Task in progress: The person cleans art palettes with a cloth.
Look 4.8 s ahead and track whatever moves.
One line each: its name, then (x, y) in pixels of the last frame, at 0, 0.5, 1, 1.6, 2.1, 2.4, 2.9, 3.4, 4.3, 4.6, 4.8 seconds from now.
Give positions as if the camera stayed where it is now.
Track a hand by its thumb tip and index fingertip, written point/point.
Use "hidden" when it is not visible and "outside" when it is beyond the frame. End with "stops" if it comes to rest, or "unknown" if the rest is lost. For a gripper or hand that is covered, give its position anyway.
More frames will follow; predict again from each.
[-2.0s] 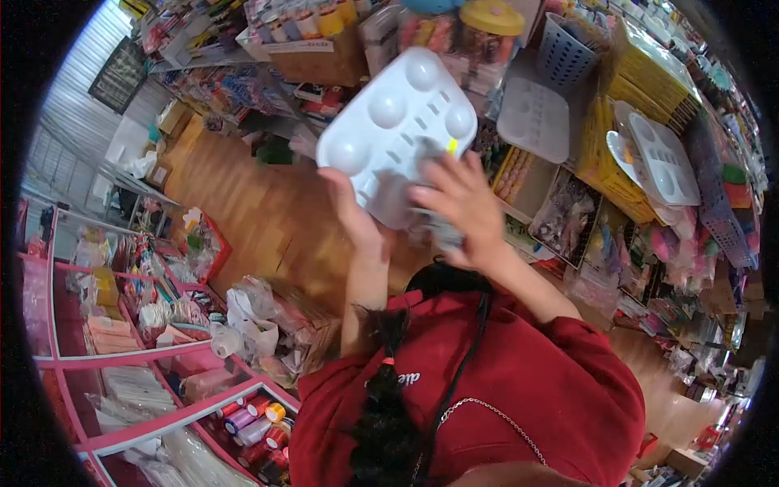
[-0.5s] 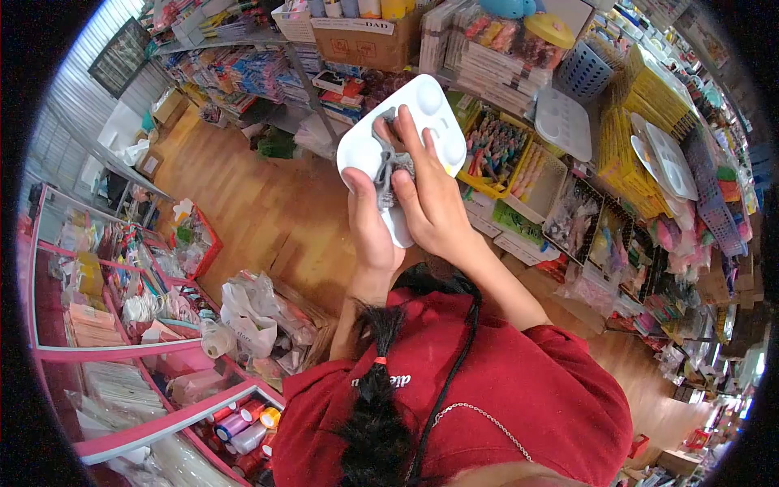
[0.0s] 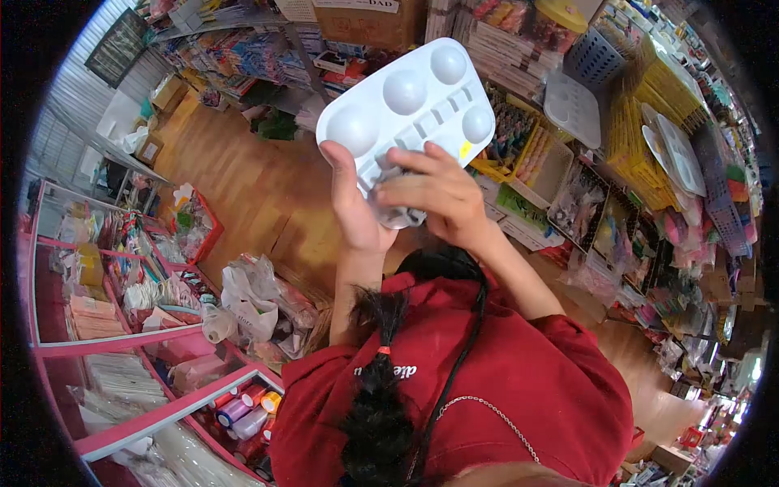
white plastic paint palette: (405, 129) (418, 131) (419, 143) (392, 151) (388, 144) (398, 137) (389, 137) (387, 133) (417, 154) (418, 117) (415, 152)
gray cleaning cloth: (397, 195) (415, 176) (424, 161) (442, 134) (430, 141) (415, 164) (474, 119) (461, 107) (458, 118) (429, 136) (451, 115)
left hand: (318, 145)/(377, 113) (356, 142)/(401, 118) (366, 140)/(404, 123) (326, 142)/(373, 118) (314, 141)/(370, 112) (329, 136)/(373, 120) (295, 147)/(345, 109) (306, 149)/(361, 102) (377, 141)/(416, 123) (363, 130)/(390, 109) (385, 128)/(414, 107)
right hand: (418, 191)/(390, 188) (422, 182)/(405, 162) (429, 181)/(413, 165) (438, 159)/(437, 141) (427, 168)/(420, 154) (402, 214)/(384, 199) (468, 137)/(462, 121) (456, 131)/(447, 109) (445, 101)/(438, 64) (403, 169)/(385, 122) (402, 120)/(385, 86)

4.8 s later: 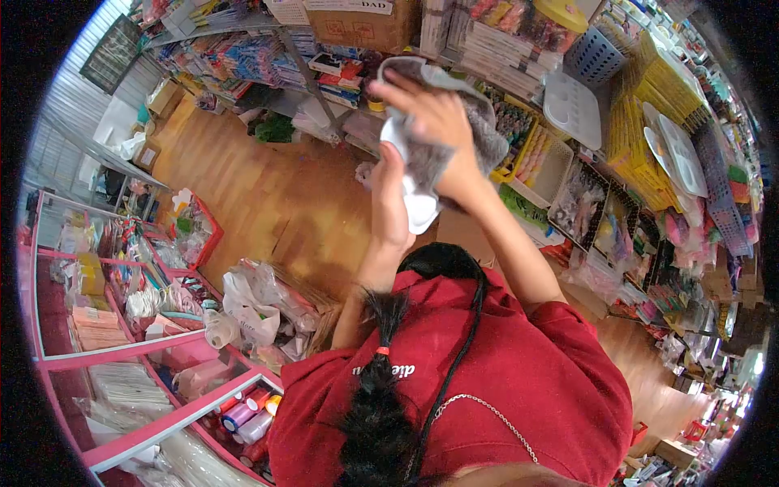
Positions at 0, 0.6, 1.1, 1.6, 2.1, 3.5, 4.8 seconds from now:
white plastic paint palette: (411, 164) (409, 138) (436, 174) (402, 117) (439, 102) (486, 125) (489, 150)
gray cleaning cloth: (448, 124) (441, 123) (471, 120) (469, 186) (456, 203) (353, 161) (402, 204)
left hand: (379, 141)/(410, 116) (391, 148)/(414, 122) (408, 180)/(429, 153) (477, 195)/(437, 107) (390, 164)/(344, 128) (331, 164)/(329, 155) (417, 193)/(412, 134)
right hand: (397, 131)/(379, 95) (416, 152)/(408, 90) (454, 91)/(451, 64) (478, 159)/(422, 139) (484, 137)/(470, 129) (512, 137)/(501, 124) (508, 166)/(501, 146)

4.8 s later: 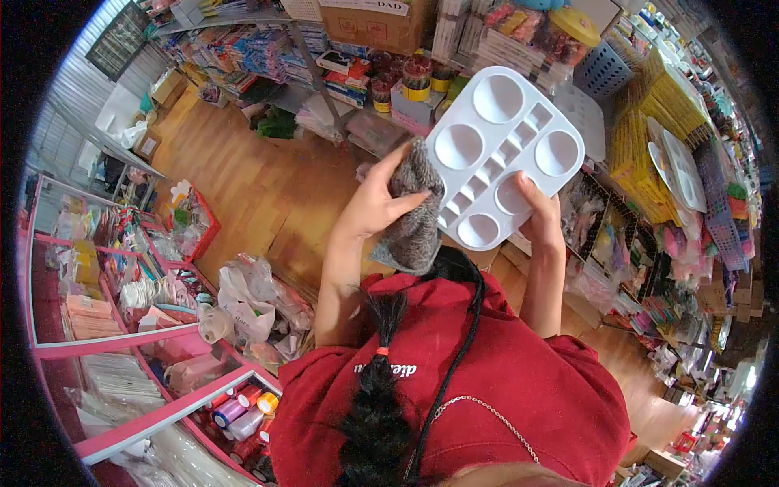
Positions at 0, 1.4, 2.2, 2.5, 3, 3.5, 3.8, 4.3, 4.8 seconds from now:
white plastic paint palette: (502, 158) (512, 164) (464, 193) (461, 207) (461, 212) (457, 197) (459, 187) (440, 221) (455, 222)
gray cleaning cloth: (414, 207) (360, 143) (401, 170) (399, 185) (404, 196) (400, 158) (402, 155) (453, 172) (423, 198)
left hand: (430, 196)/(427, 138) (357, 139)/(356, 126) (417, 179)/(406, 136) (416, 198)/(416, 151) (419, 201)/(423, 176) (416, 162)/(407, 147) (414, 149)/(407, 138) (435, 169)/(446, 142) (436, 221)/(443, 182)
right hand: (520, 175)/(512, 155) (518, 187)/(511, 180) (510, 201)/(492, 176) (490, 208)/(482, 182) (487, 215)/(481, 193) (484, 208)/(484, 182) (486, 202)/(489, 176) (488, 217)/(480, 186) (488, 216)/(489, 213)

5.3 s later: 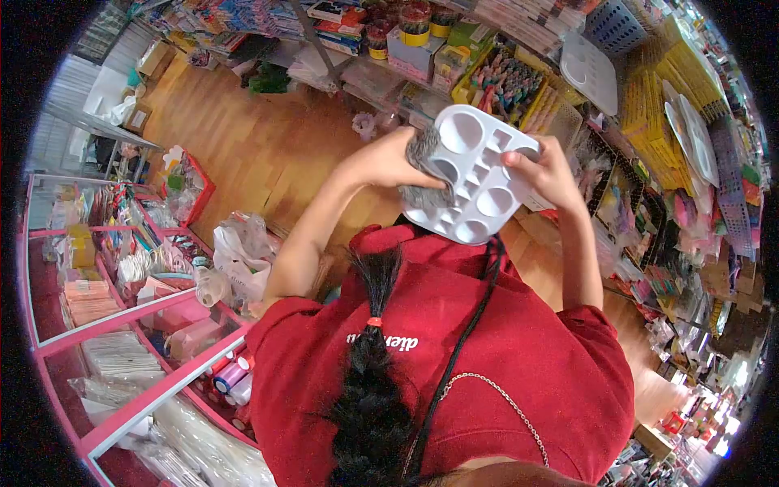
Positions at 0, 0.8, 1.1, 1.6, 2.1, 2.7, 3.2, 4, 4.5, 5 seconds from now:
white plastic paint palette: (470, 174) (469, 144) (471, 131) (458, 148) (456, 166) (468, 159) (478, 129) (470, 185) (470, 168) (458, 165)
gray cleaning cloth: (427, 168) (424, 123) (371, 102) (385, 154) (396, 184) (394, 163) (361, 127) (430, 159) (421, 127) (409, 125)
left hand: (444, 188)/(449, 150) (444, 132)/(431, 105) (388, 108)/(366, 78) (402, 147)/(388, 136) (410, 189)/(398, 161) (405, 168)/(399, 145) (371, 121)/(359, 111) (423, 161)/(431, 143) (437, 132)/(429, 120) (403, 131)/(402, 98)
right hand: (500, 157)/(503, 157) (505, 136)/(506, 138) (522, 131)/(517, 131) (505, 131)/(499, 134) (491, 142)/(487, 147) (511, 152)/(508, 151) (531, 140)/(524, 140) (484, 198)/(482, 185) (487, 176)/(482, 167) (474, 176)/(469, 162)

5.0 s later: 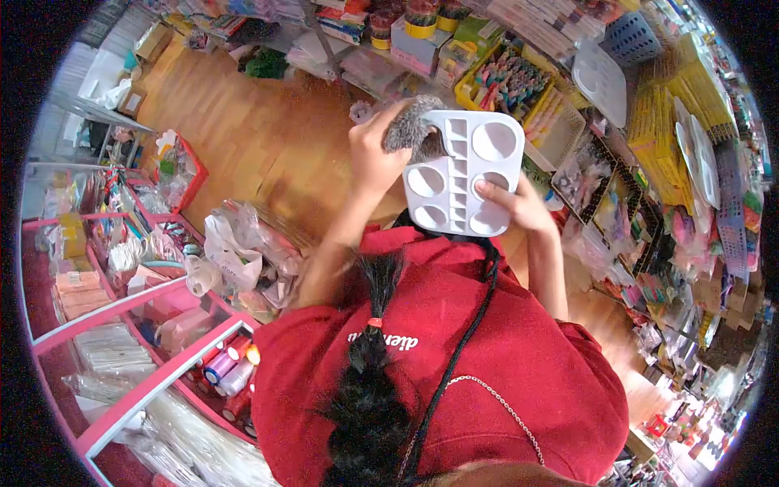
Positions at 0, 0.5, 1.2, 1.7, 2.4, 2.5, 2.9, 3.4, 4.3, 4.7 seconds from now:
white plastic paint palette: (461, 172) (480, 158) (517, 147) (532, 134) (581, 160) (588, 170) (710, 214) (714, 157) (706, 162) (706, 162)
gray cleaning cloth: (414, 128) (429, 156) (401, 101) (545, 123) (611, 114) (600, 96) (606, 87) (608, 106) (637, 120) (635, 193)
left hand: (406, 133)/(408, 99) (457, 163)/(452, 136) (400, 98)/(404, 90) (558, 115)/(548, 60) (608, 109)/(633, 80) (607, 83)/(613, 67) (615, 59)/(611, 57) (620, 80)/(617, 80) (642, 96)/(635, 97) (639, 133)/(638, 123)
right hand: (478, 184)/(473, 168) (493, 175)/(492, 159) (537, 161)/(535, 151) (572, 150)/(528, 133) (624, 164)/(589, 151) (627, 176)/(600, 163) (736, 264)/(731, 242) (742, 189)/(754, 193) (726, 209)/(732, 202) (636, 197)/(648, 181)

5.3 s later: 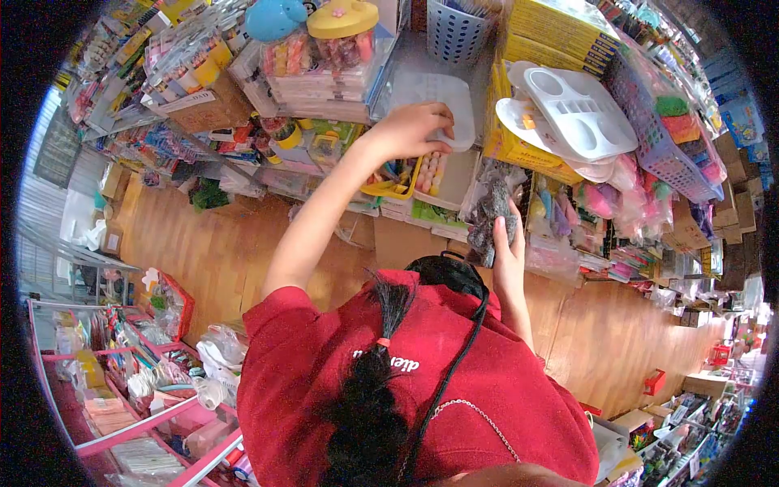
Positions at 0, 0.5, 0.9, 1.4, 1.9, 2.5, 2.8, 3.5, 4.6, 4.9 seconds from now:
gray cleaning cloth: (492, 219) (489, 218) (485, 222) (229, 197) (189, 248) (223, 214) (265, 248) (307, 157) (298, 143) hidden
white plastic paint palette: (432, 107) (435, 52) (396, 121) (261, 229) (235, 274) (234, 253) (251, 228) (311, 248) (295, 250) (256, 288)
left hand: (447, 146)/(445, 134) (423, 56)/(411, 46) (320, 159)/(320, 132) (232, 276)/(243, 255) (203, 300)/(208, 280) (209, 294)/(218, 298) (223, 268)/(236, 268) (286, 307)/(295, 299) (287, 337)/(280, 328) (198, 373)/(205, 345)
right hand: (499, 218)/(502, 199) (499, 217)/(502, 198) (501, 226)/(485, 204) (242, 218)/(223, 196) (184, 247)/(176, 239) (219, 213)/(201, 197) (260, 248)/(236, 236) (298, 144)/(295, 141) (275, 150)/(278, 141) (307, 166)/(296, 144)

